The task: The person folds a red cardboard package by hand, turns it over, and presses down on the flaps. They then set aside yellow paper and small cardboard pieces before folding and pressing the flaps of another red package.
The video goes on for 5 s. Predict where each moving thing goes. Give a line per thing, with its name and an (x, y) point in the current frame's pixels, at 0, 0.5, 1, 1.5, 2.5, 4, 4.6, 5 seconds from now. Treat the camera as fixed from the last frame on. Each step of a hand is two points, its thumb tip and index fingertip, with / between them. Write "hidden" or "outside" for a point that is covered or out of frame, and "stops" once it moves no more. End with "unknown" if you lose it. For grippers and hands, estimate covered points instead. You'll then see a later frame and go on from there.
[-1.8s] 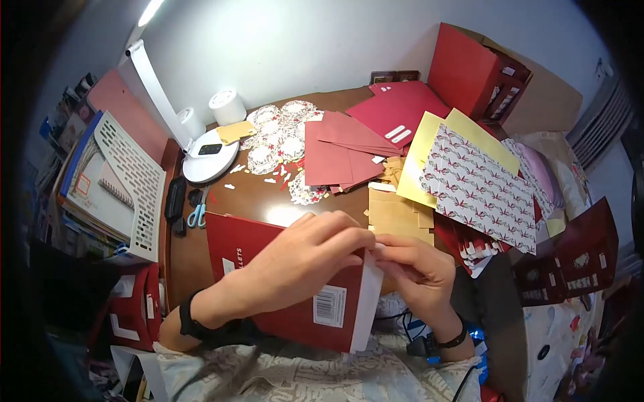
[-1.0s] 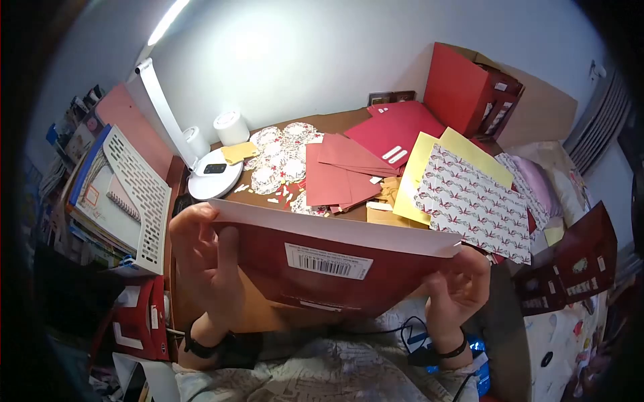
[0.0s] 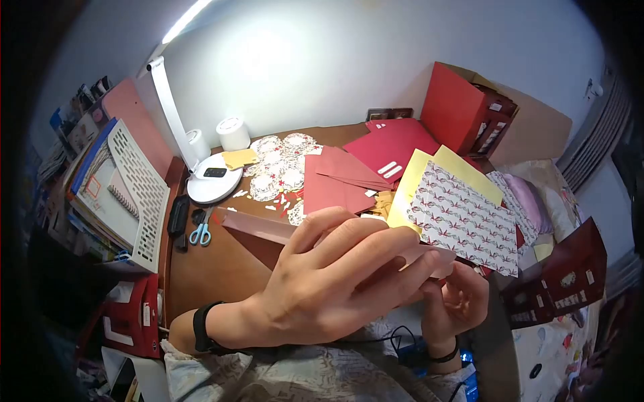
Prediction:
red cardboard package with barcode: (264, 239) (384, 272) (317, 275) (316, 275) (303, 321) (314, 339) (313, 320) (313, 319)
left hand: (396, 286)/(430, 260) (388, 297)/(384, 249) (232, 240)/(221, 222) (228, 219)/(229, 206) (343, 255)/(341, 240) (352, 290)/(350, 249) (340, 271)/(341, 257) (341, 276)/(344, 261)
right hand: (407, 287)/(447, 265) (415, 281)/(442, 270) (421, 278)/(446, 266) (420, 300)/(441, 287) (366, 258)/(343, 249) (355, 282)/(348, 257) (356, 291)/(345, 270) (355, 296)/(345, 274)

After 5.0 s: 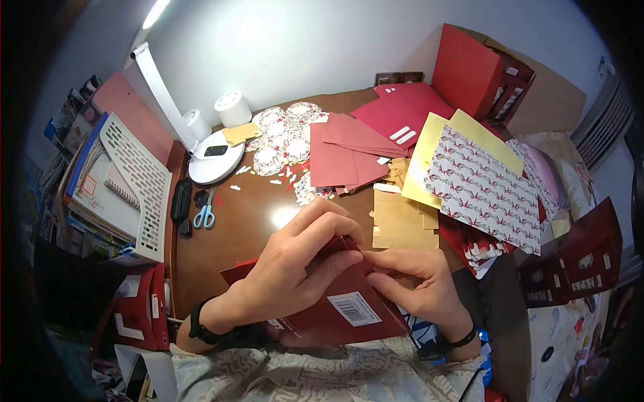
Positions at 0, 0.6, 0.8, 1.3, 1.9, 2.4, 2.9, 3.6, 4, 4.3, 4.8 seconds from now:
red cardboard package with barcode: (320, 310) (315, 305) (314, 305) (312, 304) (311, 302) (316, 296) (321, 297) (322, 278) (370, 270) (361, 286) (360, 289)
left hand: (351, 258)/(353, 242) (332, 247)/(334, 233) (331, 249)/(333, 235) (337, 255)/(332, 235) (332, 250)/(327, 232) (321, 233)/(309, 216) (324, 235)/(314, 220) (287, 200)/(280, 189) (290, 221)/(304, 214) (314, 249)/(326, 237) (334, 259)/(343, 244)
right hand: (368, 280)/(356, 255) (376, 292)/(357, 264) (374, 293)/(360, 268) (373, 292)/(360, 260) (375, 292)/(359, 263) (383, 291)/(369, 267) (383, 294)/(368, 273) (405, 280)/(395, 240) (446, 244)/(446, 215) (427, 255)/(430, 219) (429, 265)/(425, 230)

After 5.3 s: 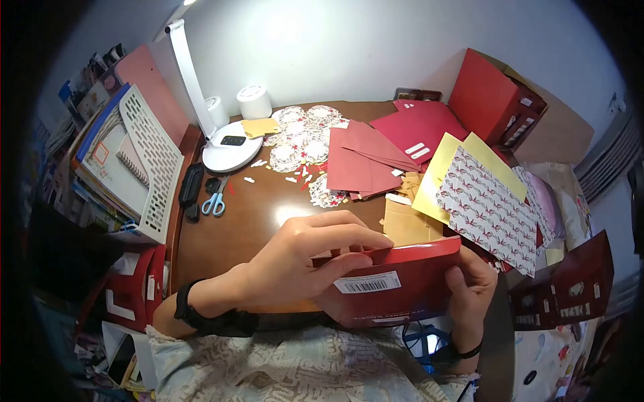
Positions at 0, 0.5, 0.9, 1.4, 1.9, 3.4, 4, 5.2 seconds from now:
red cardboard package with barcode: (382, 291) (385, 295) (386, 299) (386, 300) (389, 299) (406, 306) (438, 296) (390, 277)
left hand: (364, 265)/(383, 245) (379, 265)/(385, 252) (378, 273)/(398, 252) (386, 279)/(393, 259) (386, 280)/(406, 259) (390, 305)/(427, 272) (406, 323)/(417, 304) (355, 285)/(355, 255)
right hand: (443, 271)/(441, 242) (435, 280)/(434, 250) (435, 283)/(434, 252) (423, 287)/(436, 252) (424, 290)/(434, 261) (438, 290)/(454, 266) (464, 315)/(497, 288) (463, 301)/(495, 286)

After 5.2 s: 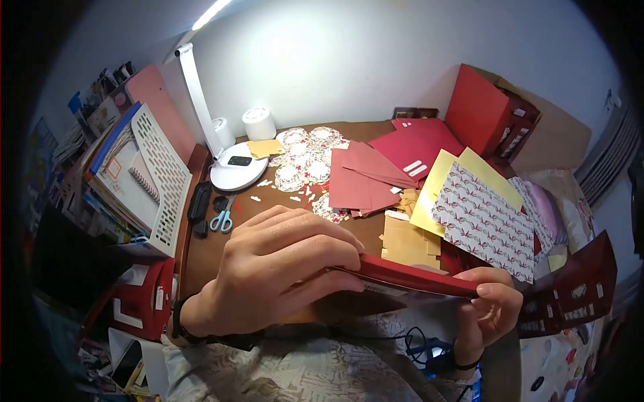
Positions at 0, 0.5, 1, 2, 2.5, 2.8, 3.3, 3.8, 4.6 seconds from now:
red cardboard package with barcode: (382, 281) (384, 282) (381, 284) (348, 270) (346, 270) (347, 272) (347, 280) (339, 285) (346, 302)
left hand: (351, 288)/(350, 261) (353, 286)/(345, 267) (348, 290)/(345, 279) (285, 250)/(277, 230) (282, 249)/(278, 233) (289, 261)/(282, 237) (279, 266)/(273, 238) (268, 268)/(266, 252) (279, 284)/(285, 265)
right hand: (451, 303)/(481, 288) (443, 304)/(468, 284) (440, 299)/(459, 289) (444, 279)/(453, 275) (451, 279)/(455, 270) (456, 278)/(462, 266) (459, 270)/(462, 261) (445, 271)/(452, 270) (433, 296)/(443, 291)

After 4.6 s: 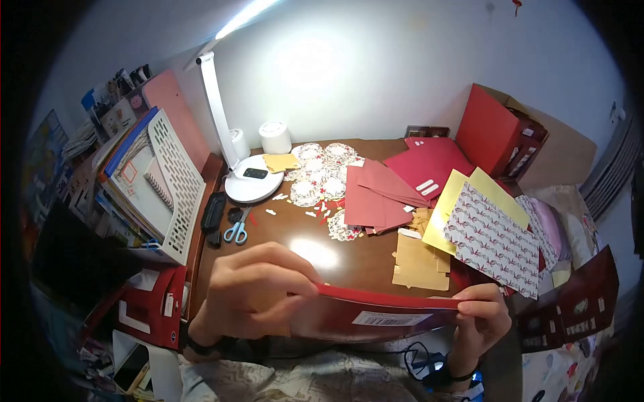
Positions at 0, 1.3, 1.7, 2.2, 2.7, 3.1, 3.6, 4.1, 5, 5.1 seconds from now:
red cardboard package with barcode: (370, 317) (375, 320) (371, 325) (354, 310) (290, 257) stops
tan sheet of cut adhesive strips: (421, 262) (421, 262) (421, 262) (421, 262) (421, 262) (419, 261) (410, 278) (408, 283) stops
left hand: (308, 299)/(317, 283) (338, 331)/(355, 308) (333, 335)/(349, 316) (297, 319)/(306, 291) (219, 238)/(222, 224) (225, 237)/(228, 223) (219, 234)/(224, 221) (217, 236)/(221, 222) stops
right hand: (447, 310)/(457, 306) (431, 324)/(440, 318) (424, 327)/(432, 322) (441, 325)/(465, 288) (443, 274)/(444, 270) (419, 286)/(419, 275) (430, 271)/(431, 265) (419, 258)/(417, 249) (427, 260)/(425, 254) (435, 263)/(434, 257)

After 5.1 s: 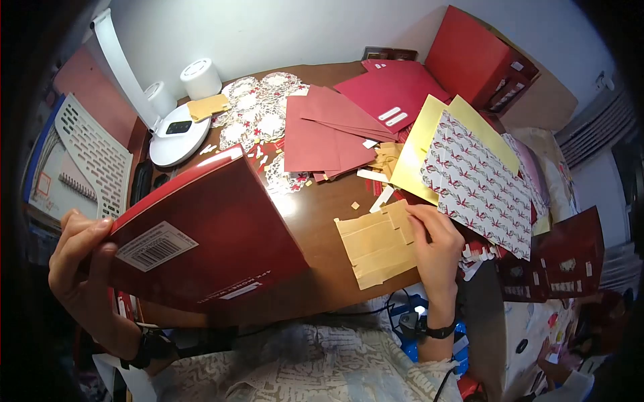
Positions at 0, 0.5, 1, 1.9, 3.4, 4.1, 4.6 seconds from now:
white floral patterned sheet: (478, 183) (478, 180) (479, 181) (501, 183) (494, 180) stops
glossy yellow paper sheet: (413, 153) (413, 153) (415, 151) (440, 161) (450, 158) (403, 190) (387, 216)
left hand: (107, 244)/(100, 228) (104, 245)/(98, 229) (104, 246)/(99, 229) (102, 249)/(95, 233) (106, 249)/(98, 234) (101, 252)/(92, 236) (96, 251)/(89, 235)
right hand: (411, 219)/(410, 211) (446, 212)/(454, 204) (420, 221)/(415, 195) (472, 194)/(483, 180) (488, 188)/(488, 183) (428, 255)/(419, 242) (401, 280)/(392, 266)

